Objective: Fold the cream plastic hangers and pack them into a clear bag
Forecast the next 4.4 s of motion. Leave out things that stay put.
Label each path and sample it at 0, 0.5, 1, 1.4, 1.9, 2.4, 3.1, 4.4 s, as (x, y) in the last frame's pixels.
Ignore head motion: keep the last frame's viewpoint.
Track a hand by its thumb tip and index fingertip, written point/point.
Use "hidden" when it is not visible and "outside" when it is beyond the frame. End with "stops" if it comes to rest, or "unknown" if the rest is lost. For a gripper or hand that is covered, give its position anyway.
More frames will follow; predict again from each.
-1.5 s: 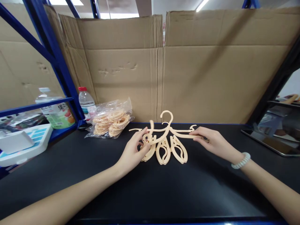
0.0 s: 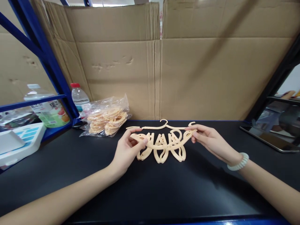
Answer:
cream folding plastic hanger: (165, 144) (163, 154) (164, 152) (163, 152) (184, 139) (190, 145) (186, 142) (182, 140)
cream folding plastic hanger: (177, 149) (177, 149) (177, 149) (177, 149) (177, 149) (177, 149) (170, 145) (170, 144)
cream folding plastic hanger: (161, 149) (161, 149) (161, 149) (161, 149) (161, 149) (161, 149) (157, 146) (155, 141)
cream folding plastic hanger: (145, 148) (145, 148) (145, 148) (145, 148) (145, 148) (145, 148) (142, 143) (142, 138)
left hand: (149, 140)/(142, 130) (157, 145)/(153, 142) (160, 151)/(162, 143) (159, 149)/(158, 143) (158, 154)/(160, 150) (162, 173)/(168, 152) (163, 178)/(167, 151) (158, 164)/(161, 144)
right hand: (191, 133)/(186, 130) (175, 159)/(164, 155) (174, 165)/(162, 150) (176, 169)/(162, 156) (188, 137)/(180, 137) (191, 147)/(187, 146) (172, 173)/(164, 147) (179, 153)/(172, 140)

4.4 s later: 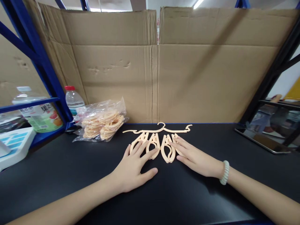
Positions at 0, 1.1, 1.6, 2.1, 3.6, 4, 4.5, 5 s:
cream folding plastic hanger: (160, 130) (160, 130) (166, 127) (176, 109) (160, 130) (160, 130) (163, 158) (163, 164)
left hand: (156, 169)/(159, 149) (156, 180)/(166, 179) (156, 180)/(167, 180) (140, 141)/(134, 129) (146, 147)/(147, 144) (147, 146)/(145, 140) (151, 148)/(148, 147) (157, 156)/(153, 153)
right hand: (178, 157)/(170, 144) (184, 135)/(179, 130) (186, 133)/(185, 135) (197, 126)/(199, 127) (189, 136)/(185, 133) (185, 136)/(182, 131) (179, 142)/(177, 134) (173, 160)/(168, 159)

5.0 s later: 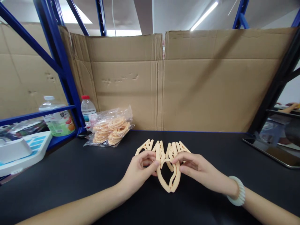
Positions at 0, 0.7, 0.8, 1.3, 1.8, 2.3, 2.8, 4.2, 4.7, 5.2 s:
cream folding plastic hanger: (184, 150) (184, 150) (184, 150) (184, 150) (184, 150) (185, 153) (180, 142) (179, 133) stops
cream folding plastic hanger: (168, 170) (169, 169) (169, 168) (181, 159) (201, 155) (192, 133) stops
cream folding plastic hanger: (171, 153) (171, 153) (171, 153) (171, 153) (171, 153) (172, 157) (168, 144) (168, 135) stops
cream folding plastic hanger: (158, 151) (158, 151) (158, 151) (158, 151) (158, 151) (158, 153) (157, 142) (159, 134) stops
cream folding plastic hanger: (144, 148) (144, 148) (144, 148) (144, 148) (144, 148) (144, 150) (145, 141) (149, 133) stops
clear plastic bag: (112, 116) (112, 116) (112, 116) (112, 116) (112, 116) (112, 116) (112, 116) (111, 114) (110, 113) (124, 114)
left hand: (163, 162)/(159, 159) (163, 161)/(162, 156) (163, 161)/(162, 156) (164, 164)/(163, 155) (159, 160)/(160, 155) (163, 187)/(169, 162) (169, 169)/(165, 149) (128, 120)/(126, 113) (123, 120)/(122, 116) (130, 121)/(131, 123)
right hand: (178, 167)/(173, 166) (179, 180)/(170, 171) (179, 179)/(174, 175) (186, 156)/(181, 160) (196, 146)/(205, 154) (179, 183)/(173, 157) (169, 163)/(167, 147) (172, 147)/(169, 143) (174, 147)/(169, 147) (175, 144)/(171, 146)

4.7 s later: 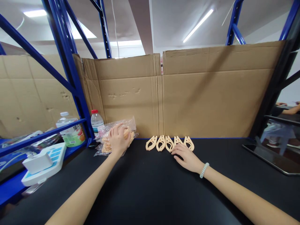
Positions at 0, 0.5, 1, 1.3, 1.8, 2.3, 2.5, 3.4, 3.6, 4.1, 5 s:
cream folding plastic hanger: (189, 144) (189, 144) (189, 144) (189, 144) (189, 144) (189, 144) (189, 144) (189, 144) (188, 143) (199, 155) (184, 179)
clear plastic bag: (118, 127) (130, 128) (176, 165) (172, 169) (167, 174) (167, 174) (173, 171) stops
left hand: (129, 132)/(128, 128) (135, 134)/(136, 135) (164, 185)/(169, 177) (158, 152)/(159, 149) (156, 150)/(151, 147) (154, 148)/(150, 145) (154, 148)/(153, 143) (174, 183)/(180, 173) (173, 183)/(180, 184) (170, 181)/(181, 186) (175, 186)/(184, 182)
right hand: (175, 156)/(171, 156) (177, 153)/(173, 155) (191, 137)/(188, 138) (181, 146)/(179, 148) (177, 150)/(181, 154) (181, 150)/(186, 153) (184, 147)/(185, 146) (201, 147)/(185, 140) (200, 147)/(185, 143) (205, 160)/(196, 153) (219, 204)/(203, 191)

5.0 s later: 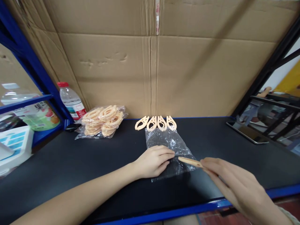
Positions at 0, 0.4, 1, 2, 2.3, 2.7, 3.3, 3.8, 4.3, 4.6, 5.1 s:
cream folding plastic hanger: (172, 123) (172, 123) (172, 123) (179, 125) (193, 130) (214, 139) (173, 161) (160, 142) (156, 139) stops
cream folding plastic hanger: (192, 162) (179, 162) (175, 142) (172, 138) stops
cream folding plastic hanger: (162, 124) (162, 124) (162, 124) (162, 124) (162, 124) (162, 124) (162, 124) (162, 124) (162, 124) (162, 124) (178, 126)
left hand: (169, 163)/(178, 158) (170, 164)/(175, 157) (175, 171)/(174, 145) (169, 166)/(177, 154) (162, 160)/(169, 160) (165, 158)/(176, 157) (165, 157)/(175, 154) (163, 157)/(176, 148) (162, 158)/(175, 152) stops
right hand: (215, 176)/(200, 167) (193, 185)/(178, 176) (178, 155)/(175, 156) (185, 125)/(177, 123) (202, 132)/(196, 132) (225, 140)/(222, 138) (178, 172)/(172, 171) (166, 158)/(164, 157) (174, 151)/(166, 155) (163, 122)/(156, 122) (185, 126)/(180, 125)

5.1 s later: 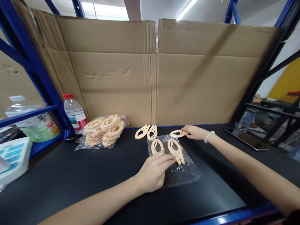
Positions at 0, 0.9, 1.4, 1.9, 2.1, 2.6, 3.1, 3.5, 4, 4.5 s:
cream folding plastic hanger: (179, 134) (184, 160) (171, 146) stops
cream folding plastic hanger: (152, 133) (152, 133) (152, 133) (152, 134) (155, 134) (182, 134) (175, 164) (159, 147) stops
cream folding plastic hanger: (142, 132) (142, 132) (142, 132) (142, 132) (142, 132) (142, 132) (142, 132) (142, 132) (142, 133) (160, 129)
left hand: (164, 167)/(177, 162) (164, 164)/(178, 157) (166, 166)/(179, 164) (165, 169)/(173, 172) (165, 170)/(172, 173) (165, 166)/(173, 168) (164, 164)/(176, 157) (162, 164)/(174, 159) (162, 166)/(173, 164) (162, 165)/(172, 164)
right hand: (186, 134)/(181, 133) (191, 174)/(185, 175) (178, 152)/(181, 158) (157, 131)/(151, 131) (161, 132)/(158, 133) (192, 134)/(187, 133) (183, 179)/(181, 185) (177, 159)/(172, 163) (146, 130)/(140, 128) (170, 129)/(165, 129)

